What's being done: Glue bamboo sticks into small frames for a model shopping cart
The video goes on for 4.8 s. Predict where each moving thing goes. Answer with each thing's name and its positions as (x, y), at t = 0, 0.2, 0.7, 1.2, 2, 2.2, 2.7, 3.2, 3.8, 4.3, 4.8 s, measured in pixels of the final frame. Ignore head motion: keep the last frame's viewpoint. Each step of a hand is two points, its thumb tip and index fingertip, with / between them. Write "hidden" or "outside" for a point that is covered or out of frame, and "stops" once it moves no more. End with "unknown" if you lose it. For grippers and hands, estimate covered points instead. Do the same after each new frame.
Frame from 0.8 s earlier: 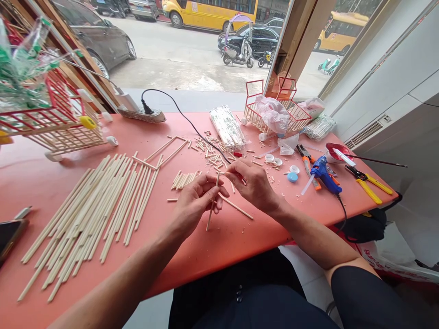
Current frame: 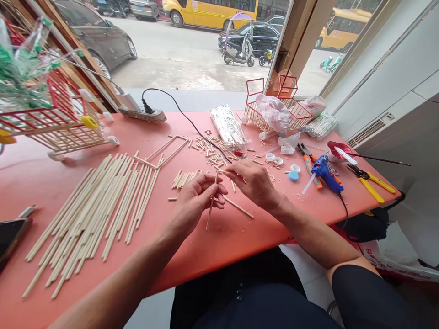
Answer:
right hand: (227, 172)/(226, 174) (227, 172)/(226, 177) (227, 173)/(227, 180) (226, 174)/(227, 181) (227, 174)/(227, 181) (227, 174)/(227, 180) (227, 174)/(226, 180) (228, 174)/(226, 179) (228, 174)/(226, 180) (224, 177)/(224, 181) (228, 181)/(220, 181)

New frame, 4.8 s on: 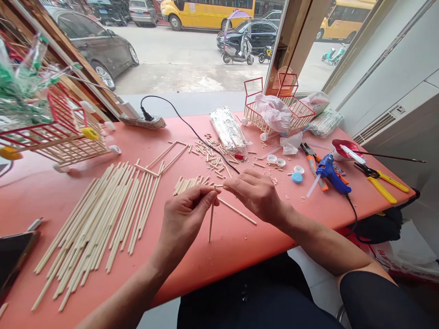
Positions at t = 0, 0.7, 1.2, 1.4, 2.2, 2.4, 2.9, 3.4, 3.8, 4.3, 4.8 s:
right hand: (228, 188)/(219, 188) (227, 188)/(220, 188) (226, 187)/(221, 188) (226, 186)/(221, 187) (226, 186)/(221, 188) (226, 187)/(222, 189) (226, 185)/(221, 188) (222, 187)/(220, 177) (222, 186)/(220, 184) (225, 186)/(222, 189) (225, 187)/(222, 190)

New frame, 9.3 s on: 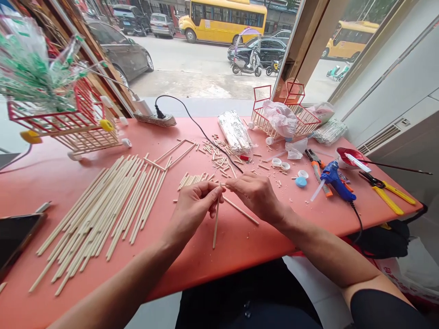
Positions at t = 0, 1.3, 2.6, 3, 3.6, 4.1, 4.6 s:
left hand: (227, 188)/(225, 196) (229, 188)/(226, 197) (230, 187)/(224, 196) (232, 188)/(228, 195) (233, 190)/(225, 199) (229, 188)/(218, 185) (226, 189)/(219, 186)

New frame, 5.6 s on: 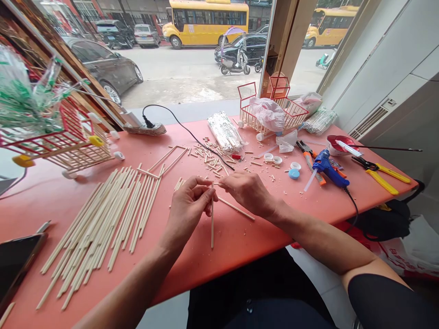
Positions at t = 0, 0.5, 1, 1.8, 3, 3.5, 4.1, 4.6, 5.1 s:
left hand: (220, 189)/(212, 187) (214, 182)/(211, 183) (214, 181)/(212, 186) (218, 184)/(213, 193) (223, 190)/(214, 188) (222, 190)/(219, 192) stops

